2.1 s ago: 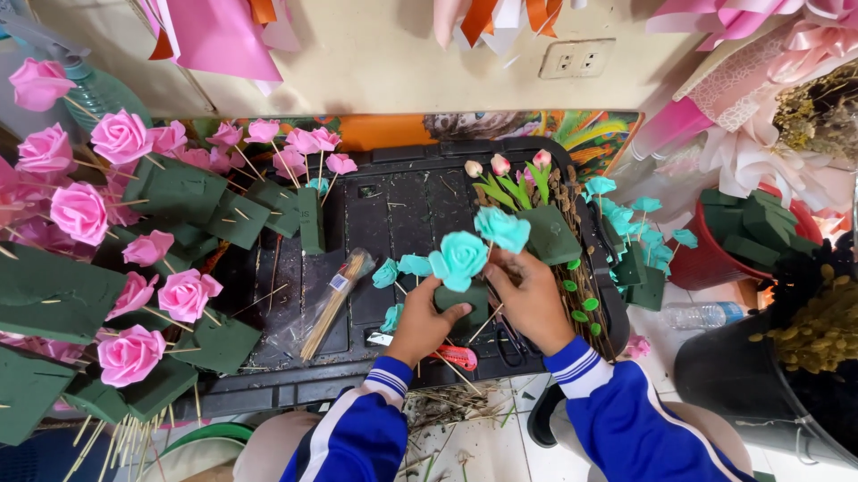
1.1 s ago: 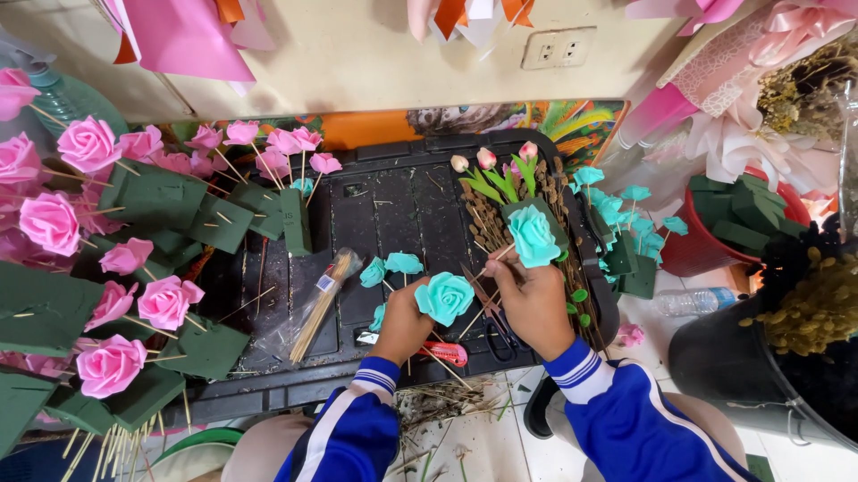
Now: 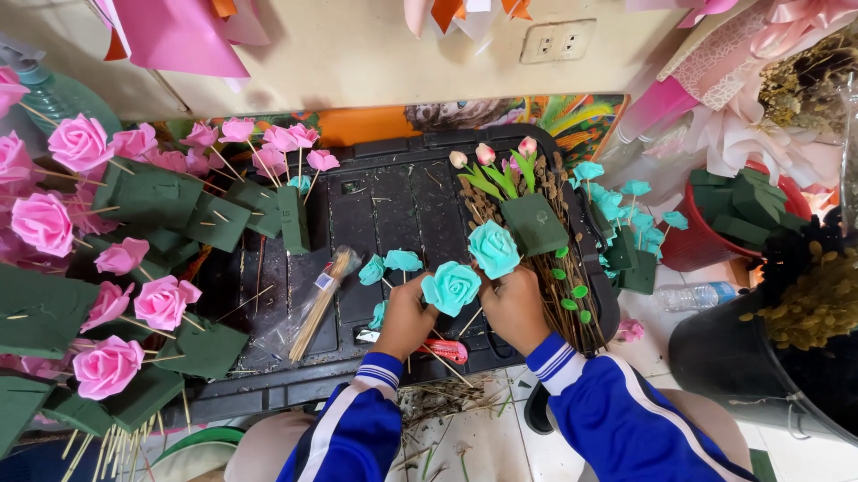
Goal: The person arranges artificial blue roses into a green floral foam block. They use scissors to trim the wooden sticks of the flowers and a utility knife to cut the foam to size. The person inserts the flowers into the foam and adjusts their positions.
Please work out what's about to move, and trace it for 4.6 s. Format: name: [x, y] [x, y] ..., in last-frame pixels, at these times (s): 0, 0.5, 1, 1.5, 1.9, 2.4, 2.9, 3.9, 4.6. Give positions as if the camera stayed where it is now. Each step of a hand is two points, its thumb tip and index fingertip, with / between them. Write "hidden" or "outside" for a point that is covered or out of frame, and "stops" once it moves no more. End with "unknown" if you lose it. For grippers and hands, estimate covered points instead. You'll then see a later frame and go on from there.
green floral foam block: [447, 315] [443, 305] [440, 295] [455, 305] [453, 298] [451, 291] [446, 295] stops
large blue rose on a stick: [450, 287] [453, 282] [448, 265] [431, 232] [450, 229] [456, 238] [463, 253] [458, 259] [457, 258]
blue rose on a stick: [493, 249] [496, 238] [484, 222] [465, 189] [489, 189] [495, 202] [500, 213] [495, 219] [493, 218]
blue rose on a stick: [402, 260] [402, 260] [402, 260] [402, 260] [402, 260] [402, 260] [346, 196] [372, 190] [398, 206]
blue rose on a stick: [371, 269] [371, 269] [371, 269] [371, 269] [371, 269] [371, 269] [339, 199] hidden [368, 270]
left hand: [438, 296]/[450, 287] [445, 296]/[452, 283] [449, 297]/[448, 280] [458, 302]/[455, 290] [446, 313]/[441, 279] [407, 315]/[399, 312] [377, 255]/[379, 256] [398, 243]/[397, 248] [417, 257]/[413, 259]
right hand: [479, 268]/[472, 267] [482, 262]/[475, 266] [474, 262]/[469, 258] [473, 263]/[466, 257] [466, 288]/[461, 277] [460, 282]/[460, 276] stops

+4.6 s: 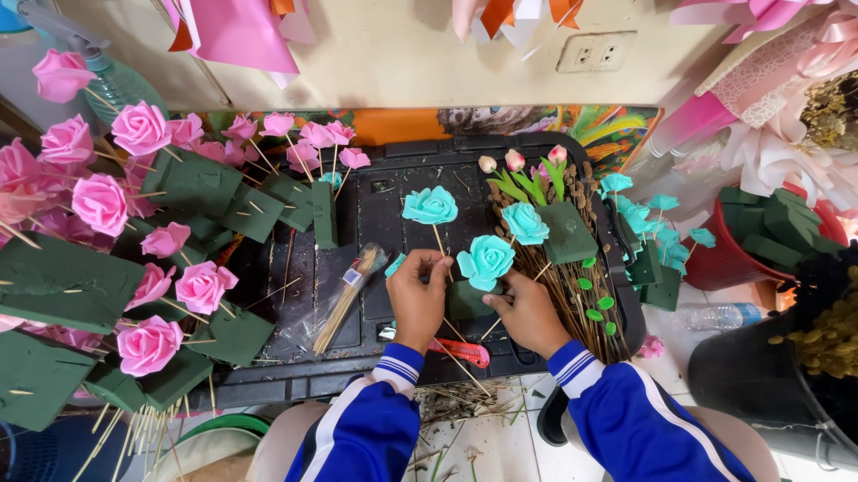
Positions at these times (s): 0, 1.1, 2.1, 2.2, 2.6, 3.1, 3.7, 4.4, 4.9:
green floral foam block: [469, 301] [470, 299] [470, 298] [471, 298] [472, 294] [473, 295] [474, 291] [484, 287] [483, 289]
large blue rose on a stick: [485, 261] [485, 259] [481, 256] [481, 255] [481, 246] [483, 249] [486, 232] [499, 242] [498, 280]
blue rose on a stick: [524, 224] [521, 221] [519, 219] [520, 219] [520, 212] [520, 214] [525, 202] [548, 205] [550, 232]
blue rose on a stick: [430, 206] [435, 220] [438, 222] [439, 220] [440, 212] [439, 211] [443, 198] [452, 199] [441, 257]
left hand: [446, 258]/[442, 260] [447, 266]/[447, 267] [449, 270]/[446, 273] [450, 270]/[446, 273] [451, 266]/[447, 264] [449, 261]/[452, 262] [453, 262]/[453, 257] [480, 287]/[479, 269] [455, 277]/[456, 260]
right hand: [485, 291]/[495, 262] [483, 290]/[491, 260] [479, 292]/[488, 266] [481, 293]/[489, 267] [478, 287]/[488, 262] [480, 290]/[490, 263] [486, 284]/[485, 266] [514, 254]/[501, 255] [510, 272]/[521, 237]

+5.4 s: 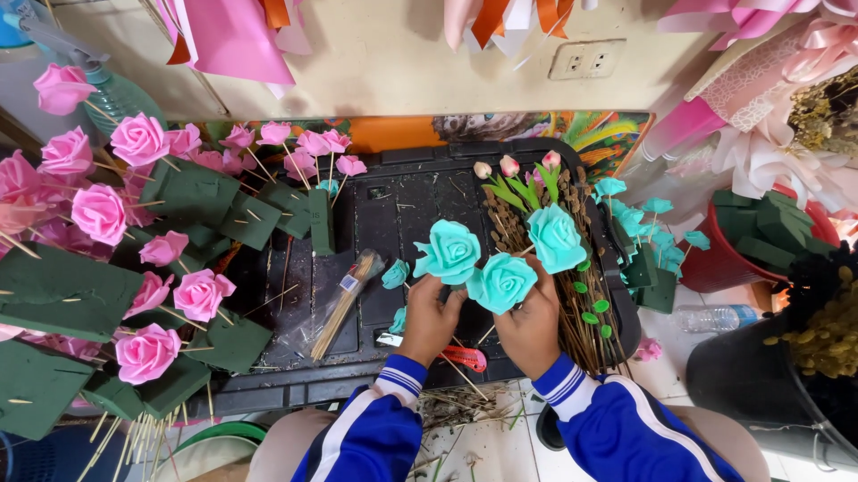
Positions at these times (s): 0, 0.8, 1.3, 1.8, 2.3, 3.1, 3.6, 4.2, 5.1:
green floral foam block: [476, 295] [470, 275] [462, 284] [453, 288] stops
large blue rose on a stick: [501, 283] [477, 233] [450, 206] [434, 217] stops
blue rose on a stick: [555, 238] [517, 187] [465, 195] [455, 200] stops
blue rose on a stick: [448, 252] [424, 203] [411, 196] [399, 214] stops
blue rose on a stick: [398, 320] [398, 320] [406, 343] [414, 367] [422, 391] [449, 428] [455, 440] [462, 455] [457, 418]
dark-handled scissors: [517, 342] [517, 342] [517, 342] [506, 308] [510, 314] [519, 404] [524, 452] [513, 391] [509, 356]
left hand: [465, 288]/[472, 265] [469, 282]/[460, 261] [455, 273]/[426, 257] [425, 329]/[424, 332] [435, 347]/[433, 353] [458, 385]/[466, 392] outside [470, 410]/[473, 419] [489, 349]/[504, 343]
right hand: [490, 287]/[503, 264] [494, 276]/[499, 255] [475, 352]/[475, 344] [504, 344]/[523, 321] [518, 336]/[534, 319] [508, 415]/[510, 414] [510, 458]/[521, 481] [500, 401]/[507, 409] [495, 369]/[505, 385]

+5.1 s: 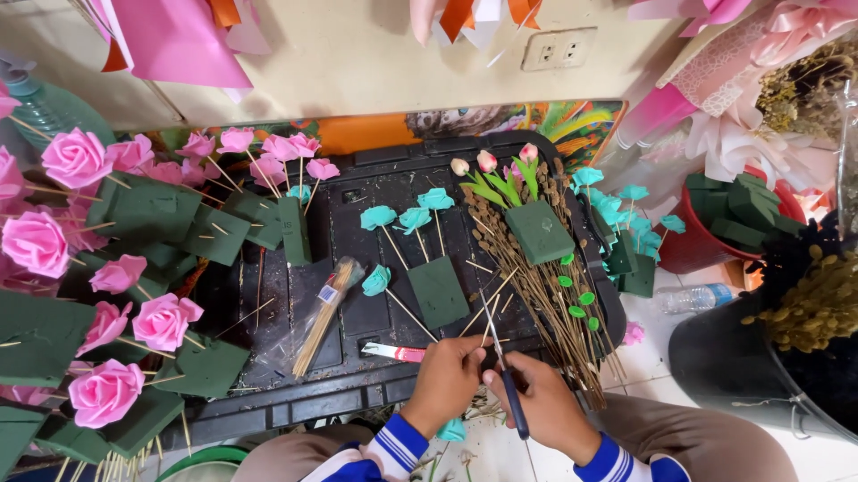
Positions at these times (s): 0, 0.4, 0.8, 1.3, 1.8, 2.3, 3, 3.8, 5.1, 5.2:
blue rose on a stick: [452, 430] [457, 423] [450, 425] [459, 431] [431, 395] [431, 398] [433, 397] [427, 398] [365, 362] [365, 362]
dark-handled scissors: [503, 364] [507, 364] [506, 360] [509, 358] [515, 300] [499, 300] [503, 300] [501, 301] [515, 302] [515, 302]
loose wooden skewer: [488, 303] [488, 303] [488, 303] [488, 303] [488, 303] [488, 303] [488, 303] [488, 303] [479, 291] [461, 279]
left hand: [479, 351]/[494, 344] [481, 343]/[498, 342] [480, 350]/[496, 346] [482, 354]/[486, 375] [439, 315]/[442, 308] [441, 319]/[447, 313] [442, 319]/[449, 313] [440, 319]/[445, 310] [461, 324]/[463, 329] [449, 320]/[455, 331]
right hand: [487, 372]/[498, 388] [490, 373]/[508, 394] [488, 368]/[501, 384] [492, 365]/[501, 381] [522, 334]/[537, 309] [503, 348]/[497, 347] [510, 341]/[507, 343] [513, 347]/[501, 346] [510, 343]/[522, 300] [510, 339]/[523, 301]

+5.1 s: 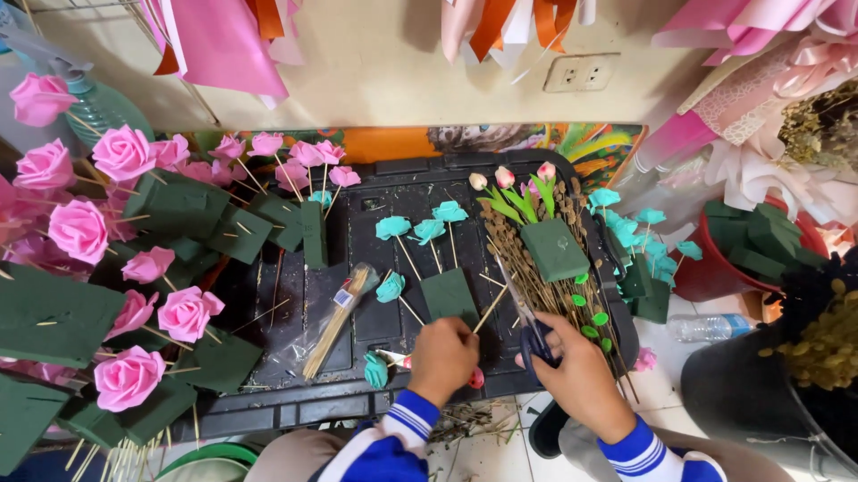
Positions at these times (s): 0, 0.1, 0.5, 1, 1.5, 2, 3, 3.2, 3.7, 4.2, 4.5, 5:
blue rose on a stick: [390, 288] [390, 288] [390, 288] [390, 288] [390, 288] [394, 279] [490, 367] [479, 401] [469, 414] [465, 423] stops
dark-handled scissors: [527, 319] [527, 319] [540, 324] [552, 310] [543, 298] [544, 298] [558, 313] [528, 331] [508, 343] [509, 355] stops
loose wooden skewer: [492, 305] [475, 292] [436, 286] [522, 302] stops
left hand: [471, 338]/[473, 343] [460, 333]/[465, 344] [451, 309]/[455, 319] [500, 334]/[489, 311] [418, 350]/[427, 340] [424, 316]/[429, 308] [488, 324]/[493, 344] [486, 323]/[487, 344] [489, 338]/[483, 367] [487, 349]/[480, 379] [486, 356]/[476, 382] [482, 354]/[466, 374]
right hand: [520, 360]/[534, 317] [521, 356]/[535, 318] [525, 347]/[530, 331] [533, 331]/[546, 314] [524, 325]/[539, 302] [524, 323]/[538, 305] [536, 321]/[542, 310] [513, 341]/[513, 343] [496, 350]/[492, 354] [494, 363]/[493, 374] stops

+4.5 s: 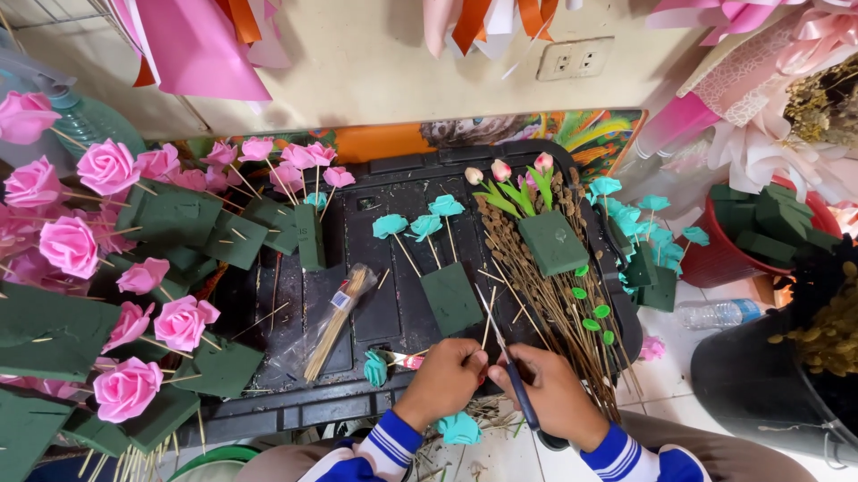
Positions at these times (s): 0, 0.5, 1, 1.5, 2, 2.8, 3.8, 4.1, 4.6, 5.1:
blue rose on a stick: [459, 428] [460, 424] [462, 417] [460, 423] [468, 418] [469, 409] [480, 417] [482, 412] [480, 411] [465, 399]
dark-handled scissors: [508, 356] [507, 358] [511, 356] [513, 352] [512, 353] [513, 336] [512, 346] [508, 341] [516, 346] [524, 341]
left hand: [485, 353]/[475, 380] [482, 351]/[465, 372] [480, 348]/[472, 369] [479, 356]/[470, 373] [483, 348]/[469, 366] [487, 337]/[489, 299] [490, 344]/[494, 304] [488, 335]/[487, 297] [492, 338]/[498, 303] [468, 326]/[473, 319]
right hand: [491, 366]/[499, 380] [491, 366]/[495, 375] [492, 364]/[503, 377] [495, 360]/[497, 370] [495, 358]/[506, 372] [511, 349]/[497, 336] [496, 354]/[497, 366] [496, 348]/[497, 341] [499, 350]/[503, 362] [506, 350]/[522, 342]

